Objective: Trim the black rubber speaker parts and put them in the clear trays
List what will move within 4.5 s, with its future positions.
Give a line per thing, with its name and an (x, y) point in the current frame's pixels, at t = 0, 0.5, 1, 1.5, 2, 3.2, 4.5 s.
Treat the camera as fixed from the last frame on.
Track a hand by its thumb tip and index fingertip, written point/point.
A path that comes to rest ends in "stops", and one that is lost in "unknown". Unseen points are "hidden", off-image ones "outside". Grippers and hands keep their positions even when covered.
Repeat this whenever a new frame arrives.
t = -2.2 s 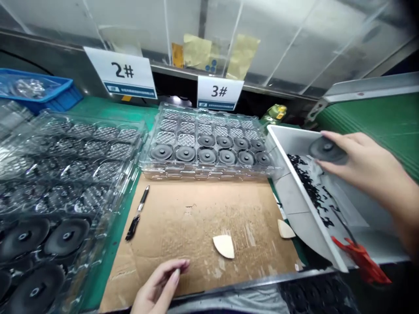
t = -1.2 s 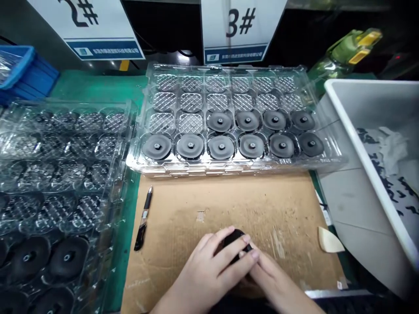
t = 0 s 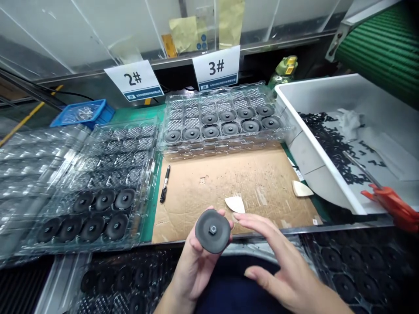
black rubber speaker disc: (213, 230) (208, 226) (204, 211) (217, 212) (218, 212) (271, 235) (216, 205)
white wedge-shaped sponge: (235, 205) (235, 205) (227, 209) (207, 183) (223, 230) (248, 211) (224, 224)
left hand: (195, 237)/(210, 210) (192, 229)/(202, 207) (192, 210)/(198, 198) (213, 208)/(214, 192) (218, 216)/(217, 194) (264, 216)/(267, 212) (221, 211)/(212, 190)
right hand: (244, 270)/(239, 222) (260, 231)/(253, 223) (233, 210)/(226, 205) (218, 202)/(204, 190) (226, 218)/(208, 208) (277, 207)/(261, 208) (231, 218)/(215, 205)

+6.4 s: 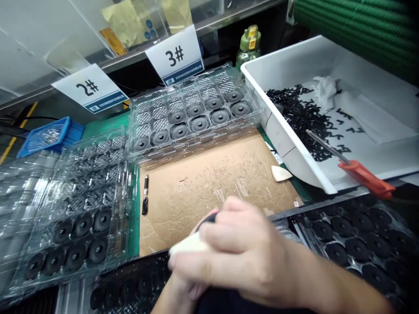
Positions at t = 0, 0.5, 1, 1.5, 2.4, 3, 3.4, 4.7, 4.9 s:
black rubber speaker disc: hidden (204, 235) (188, 233) (167, 228) (181, 242) hidden hidden (185, 237) (176, 241)
white wedge-shaped sponge: (189, 247) (216, 218) (164, 233) (221, 202) (179, 228) (185, 239) (180, 231) (192, 220) (214, 187)
right hand: (221, 239)/(194, 241) (221, 222)/(195, 228) (186, 230)/(162, 230) (213, 210)/(204, 200) (187, 231)/(166, 232) (207, 241)/(178, 236) (200, 232)/(176, 229) (199, 234)/(176, 227) (210, 192)/(198, 185)

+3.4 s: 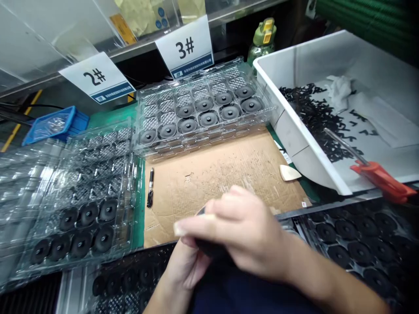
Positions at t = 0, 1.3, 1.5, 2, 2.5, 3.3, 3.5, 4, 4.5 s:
black rubber speaker disc: hidden (197, 230) (189, 233) (161, 236) (168, 235) (180, 253) (192, 243) (209, 228) (223, 236)
white wedge-shaped sponge: (190, 224) (202, 214) (222, 182) (218, 196) stops
right hand: (216, 226)/(192, 221) (216, 227)/(192, 219) (220, 187)/(208, 180) (216, 202)/(208, 201) (187, 232)/(177, 220) (189, 260)/(182, 259) (201, 251)/(197, 246) (227, 232)/(222, 224) (234, 243)/(228, 236)

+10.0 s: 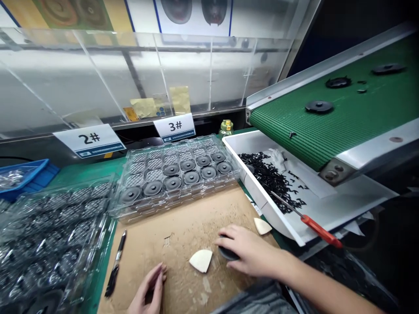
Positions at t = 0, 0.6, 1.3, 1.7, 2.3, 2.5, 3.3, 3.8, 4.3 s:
black rubber speaker disc: (230, 249) (235, 265) (233, 267) (233, 265) (235, 271) (236, 272) outside outside (165, 298)
white wedge-shaped sponge: (201, 260) (201, 260) (201, 260) (201, 260) (201, 260) (201, 260) (201, 260) (201, 260) (173, 270)
left hand: (162, 277)/(160, 267) (159, 278)/(159, 266) (166, 279)/(165, 273) (159, 282)/(164, 281) outside/(113, 306) outside outside/(170, 291) outside/(164, 288) (151, 310)/(162, 275)
right hand: (229, 266)/(213, 244) (234, 271)/(224, 250) (232, 272)/(223, 251) (231, 270)/(224, 248) (231, 279)/(226, 251) (234, 282)/(229, 254) outside/(195, 280) (204, 261)/(201, 244) (176, 284)/(164, 264)

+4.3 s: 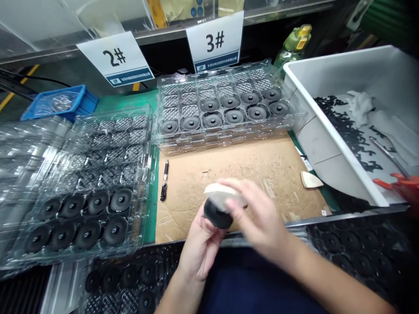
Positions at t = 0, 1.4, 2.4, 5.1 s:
black rubber speaker disc: (218, 212) (248, 227) (239, 223) (234, 249)
white wedge-shaped sponge: (223, 194) (254, 181) (232, 240) (240, 186)
left hand: (209, 217)/(210, 196) (248, 234)/(244, 202) (241, 232)/(233, 196) (220, 263)/(230, 208)
right hand: (236, 205)/(223, 187) (265, 191)/(249, 180) (272, 241)/(245, 228) (260, 199)/(241, 186)

